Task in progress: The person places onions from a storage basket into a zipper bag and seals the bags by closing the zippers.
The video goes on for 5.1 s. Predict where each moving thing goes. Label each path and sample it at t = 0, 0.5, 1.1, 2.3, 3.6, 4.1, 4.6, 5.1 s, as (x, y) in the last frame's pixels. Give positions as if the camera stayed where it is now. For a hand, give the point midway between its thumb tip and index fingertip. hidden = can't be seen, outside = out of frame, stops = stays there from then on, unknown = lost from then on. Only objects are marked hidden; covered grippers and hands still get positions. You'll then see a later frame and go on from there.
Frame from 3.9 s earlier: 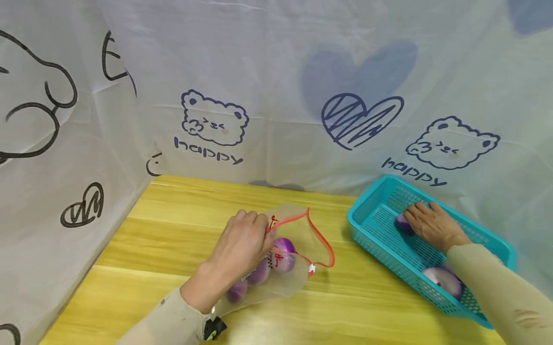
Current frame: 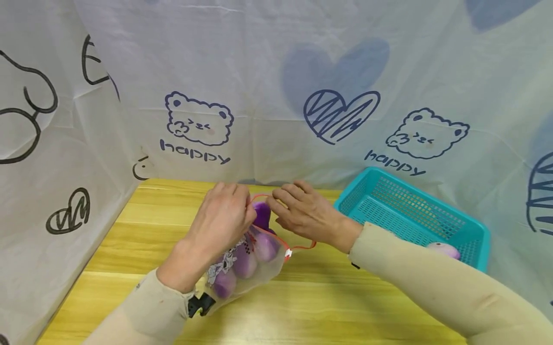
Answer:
purple onion: (261, 216) (243, 233) hidden hidden hidden hidden hidden hidden
pale purple onion: (423, 263) (423, 263) (423, 263) (423, 263) (423, 263) (423, 263) (413, 251) (395, 232)
left hand: (245, 205) (234, 200) (249, 207) (244, 209) (246, 213) stops
right hand: (273, 206) (300, 221) (296, 215) (322, 215) (418, 255) (416, 251) (411, 241) (392, 228)

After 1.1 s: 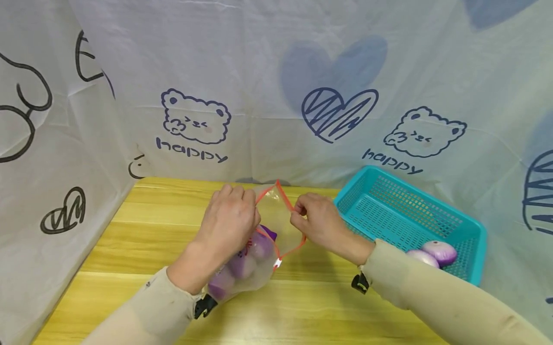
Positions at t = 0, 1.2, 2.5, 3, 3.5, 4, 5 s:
pale purple onion: (422, 260) (422, 260) (422, 260) (422, 260) (410, 249) (393, 230) (383, 213)
right hand: (294, 214) (320, 213) (415, 253) (413, 250) (408, 239) (389, 227) (380, 213)

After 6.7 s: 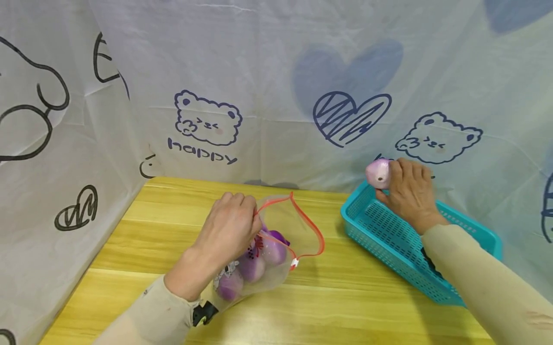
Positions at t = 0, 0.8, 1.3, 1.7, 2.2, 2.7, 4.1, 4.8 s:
pale purple onion: (379, 173) (342, 179) (303, 199) (282, 214) (272, 210) (260, 218) (269, 214) (271, 215)
left hand: (251, 214) (248, 208) (247, 205) (250, 205) (249, 205) (241, 204) (261, 207) (257, 211)
right hand: (377, 177) (343, 182) (305, 200) (283, 212) (276, 211) (295, 208) (307, 221) (322, 211)

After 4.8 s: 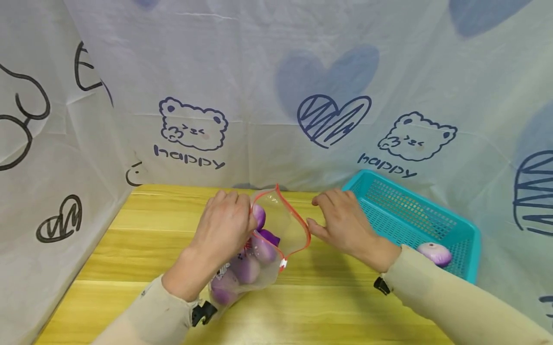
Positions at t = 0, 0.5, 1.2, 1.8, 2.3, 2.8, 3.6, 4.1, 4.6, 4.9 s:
purple and white onion: (434, 255) (434, 255) (434, 255) (434, 255) (428, 245) (428, 239) (416, 229) (411, 217) (387, 208) (379, 204)
right hand: (309, 210) (332, 207) (398, 221) (418, 236) (423, 233) (424, 234) (414, 229) (410, 220) (387, 211) (379, 206)

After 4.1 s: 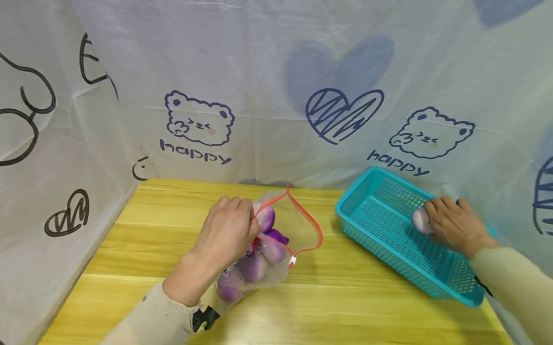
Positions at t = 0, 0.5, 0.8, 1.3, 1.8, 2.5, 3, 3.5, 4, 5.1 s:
clear zipper bag with red seal: (262, 247) (261, 247) (261, 247) (261, 247) (259, 246) (256, 247) (252, 250) (249, 252) (245, 248) (257, 245)
pale purple onion: (264, 218) (263, 219) (263, 219) (263, 219) (261, 217) (259, 216) (258, 216) (254, 213) (248, 218) (243, 213)
purple and white onion: (425, 220) (400, 210) (391, 205) (383, 195) (372, 186) (329, 189) (288, 215) (264, 234) (248, 247) hidden
left hand: (249, 219) (246, 220) (247, 219) (246, 219) (244, 217) (241, 213) (239, 208) (238, 205) (221, 202) (228, 179)
right hand: (421, 220) (397, 210) (388, 205) (380, 198) (372, 188) (331, 188) (291, 211) (271, 229) (291, 213) (276, 200)

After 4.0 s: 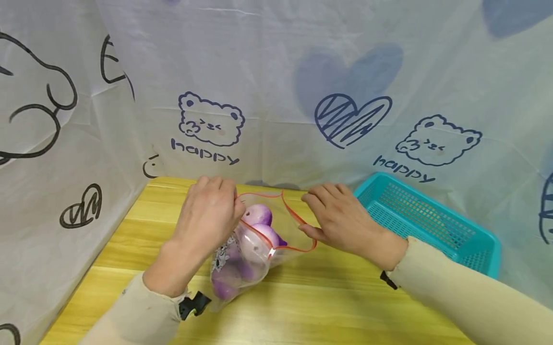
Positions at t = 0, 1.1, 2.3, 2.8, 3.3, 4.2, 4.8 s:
clear zipper bag with red seal: (253, 246) (265, 244) (262, 250) (269, 254) (270, 250) (275, 247) (274, 246)
left hand: (232, 200) (238, 179) (214, 204) (222, 222) (216, 210) stops
right hand: (299, 214) (284, 201) (313, 222) (320, 225) (320, 218) (334, 217) (332, 218)

